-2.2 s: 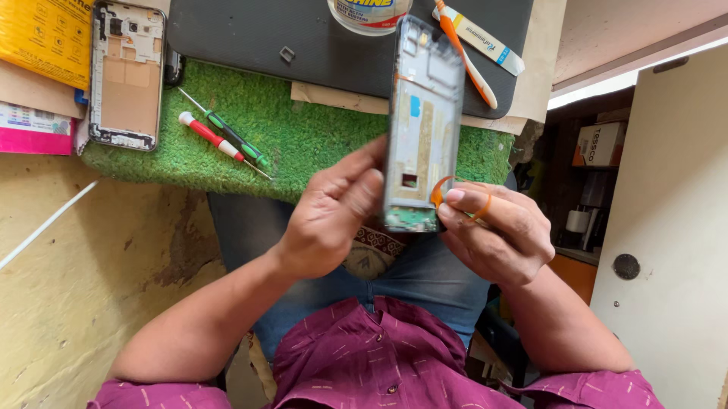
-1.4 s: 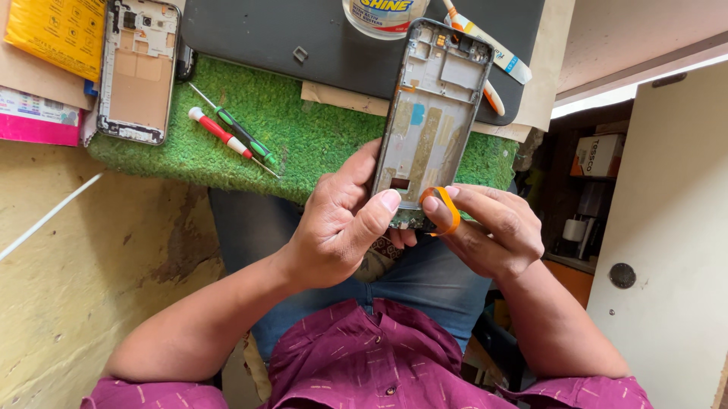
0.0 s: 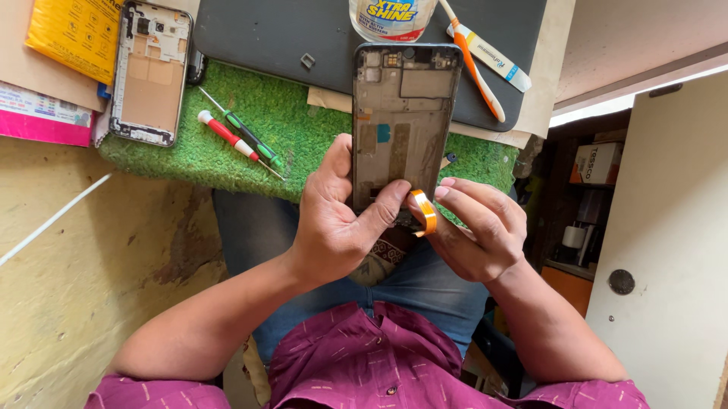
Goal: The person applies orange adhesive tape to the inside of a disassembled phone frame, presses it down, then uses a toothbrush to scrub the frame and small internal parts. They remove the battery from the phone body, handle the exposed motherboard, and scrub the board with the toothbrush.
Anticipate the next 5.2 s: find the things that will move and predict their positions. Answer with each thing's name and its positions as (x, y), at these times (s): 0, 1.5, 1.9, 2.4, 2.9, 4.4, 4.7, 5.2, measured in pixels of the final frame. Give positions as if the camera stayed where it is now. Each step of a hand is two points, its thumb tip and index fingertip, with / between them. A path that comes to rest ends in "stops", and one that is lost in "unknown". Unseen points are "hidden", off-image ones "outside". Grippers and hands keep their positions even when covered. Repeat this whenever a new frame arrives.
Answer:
grey phone mid-frame with blue sticker: (402, 134) (419, 135) (424, 143) (415, 149) (418, 155) (426, 159) stops
orange ribbon strip: (424, 208) (430, 169) (439, 178) (423, 173) (438, 192) (439, 205) stops
left hand: (401, 189)/(392, 158) (409, 199)/(395, 163) (418, 209)/(411, 172) (416, 196)/(417, 156) (417, 200)/(408, 159) (416, 221)/(401, 168) (421, 221)/(407, 165) (422, 221)/(405, 161)
right hand: (427, 213)/(423, 207) (430, 197)/(421, 187) (438, 186)/(428, 176) (446, 192)/(427, 165) (436, 187)/(446, 169) (429, 196)/(440, 185) stops

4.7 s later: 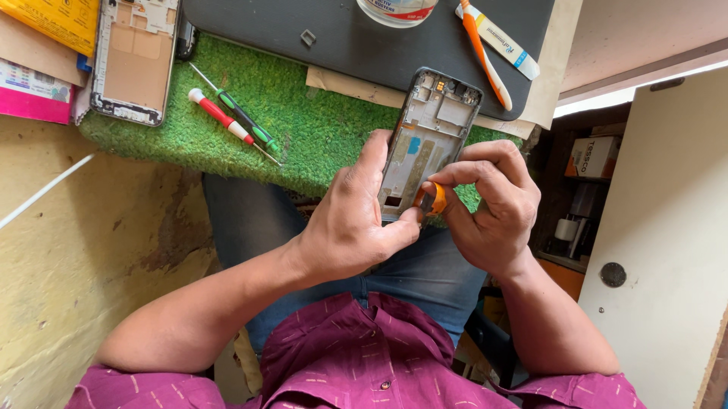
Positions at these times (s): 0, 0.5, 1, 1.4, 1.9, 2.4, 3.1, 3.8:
grey phone mid-frame with blue sticker: (428, 149) (429, 148) (429, 147) (432, 154) (427, 160) (423, 164) (423, 156) (429, 161)
left hand: (421, 212)/(408, 153) (422, 211)/(406, 149) (417, 211)/(407, 153) (417, 215)/(409, 156) (424, 208)/(429, 153) (422, 187)/(427, 161) (415, 208)/(420, 134) (414, 219)/(427, 142)
right hand: (429, 186)/(441, 174) (427, 186)/(442, 173) (429, 182)/(441, 171) (439, 171)/(453, 162) (438, 168)/(451, 164) (434, 176)/(446, 169) (447, 176)/(466, 166) (446, 170)/(463, 163)

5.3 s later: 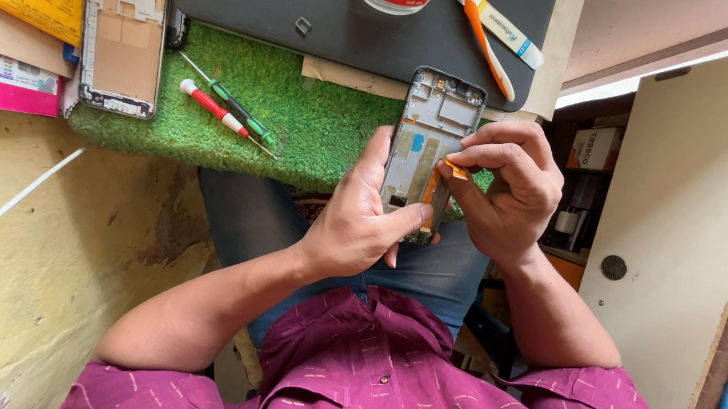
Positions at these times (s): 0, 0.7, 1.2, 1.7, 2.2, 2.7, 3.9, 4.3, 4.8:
grey phone mid-frame with blue sticker: (430, 155) (433, 149) (429, 153) (415, 165) (413, 168) (415, 169) stops
left hand: (430, 210)/(423, 145) (424, 199)/(432, 162) (427, 186)/(438, 167) (419, 193)/(430, 172) (418, 187)/(427, 178) (419, 188)/(430, 174) (422, 189)/(424, 164) (423, 186)/(424, 170) (423, 194)/(420, 167)
right hand: (440, 165)/(457, 157) (438, 167)/(457, 158) (439, 172)/(450, 165) (439, 177)/(442, 170) (435, 171)/(451, 166) (436, 170)/(456, 163) (437, 165)/(457, 156) stops

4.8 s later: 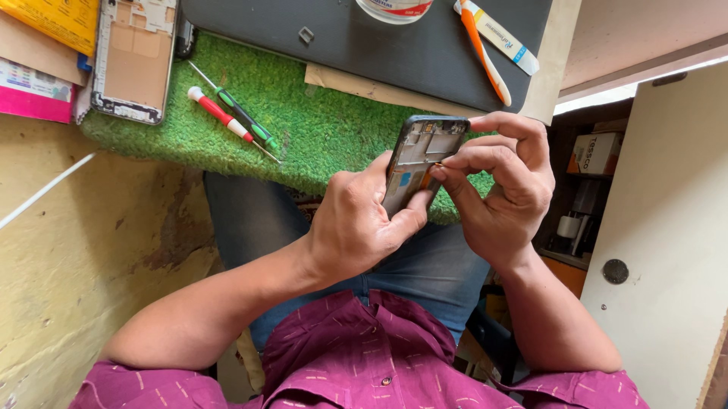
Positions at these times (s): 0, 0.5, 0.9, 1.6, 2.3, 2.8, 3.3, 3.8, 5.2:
left hand: (423, 198)/(421, 171) (422, 196)/(425, 160) (421, 196)/(426, 163) (423, 193)/(424, 164) (416, 191)/(422, 160) (420, 184)/(424, 158) (417, 190)/(422, 159) (420, 187)/(421, 154) (420, 190)/(421, 160)
right hand: (434, 168)/(453, 160) (435, 168)/(451, 160) (439, 170)/(480, 143) (436, 170)/(442, 152) (436, 167)/(435, 143) (430, 181)/(428, 137) (428, 173)/(432, 150) (425, 177)/(438, 144) (434, 164)/(469, 118)

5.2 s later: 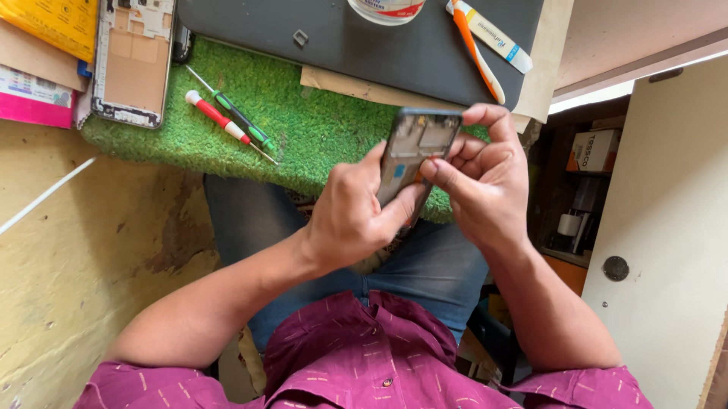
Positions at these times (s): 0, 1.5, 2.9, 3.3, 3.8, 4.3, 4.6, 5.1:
grey phone mid-frame with blue sticker: (414, 168) (389, 142) (381, 134) (374, 122) stops
orange ribbon strip: (420, 177) (398, 162) (395, 156) (397, 142) (394, 134) (422, 162) stops
left hand: (418, 190)/(418, 160) (399, 151)/(400, 140) (377, 130)/(391, 119) (396, 160)/(383, 102) (386, 145)/(380, 103) (376, 138)/(378, 112) (376, 139)/(375, 113) (376, 140)/(373, 121)
right hand: (431, 164)/(465, 117) (394, 198)/(397, 153) (406, 191)/(413, 183) (420, 184)/(416, 151) (401, 207)/(409, 180) stops

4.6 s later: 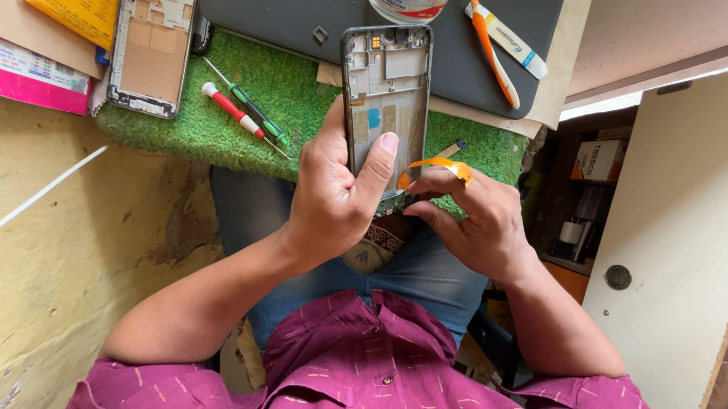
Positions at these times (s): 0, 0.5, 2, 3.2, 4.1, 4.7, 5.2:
grey phone mid-frame with blue sticker: (386, 118) (387, 121) (379, 119) (413, 155) (428, 182) (419, 182) (473, 153)
orange ribbon strip: (435, 162) (431, 166) (428, 168) (421, 179) (436, 180) (427, 180) (483, 157)
left hand: (390, 138)/(390, 113) (390, 139)/(388, 121) (387, 138)/(385, 114) (406, 161)/(425, 133) (444, 231)/(443, 208) (433, 221)/(428, 210) (290, 125)/(364, 30)
right hand: (410, 208)/(420, 182) (414, 208)/(418, 184) (409, 206)/(415, 183) (450, 164)/(434, 140) (419, 178)/(434, 153) (409, 187)/(425, 159) (474, 140)/(479, 132)

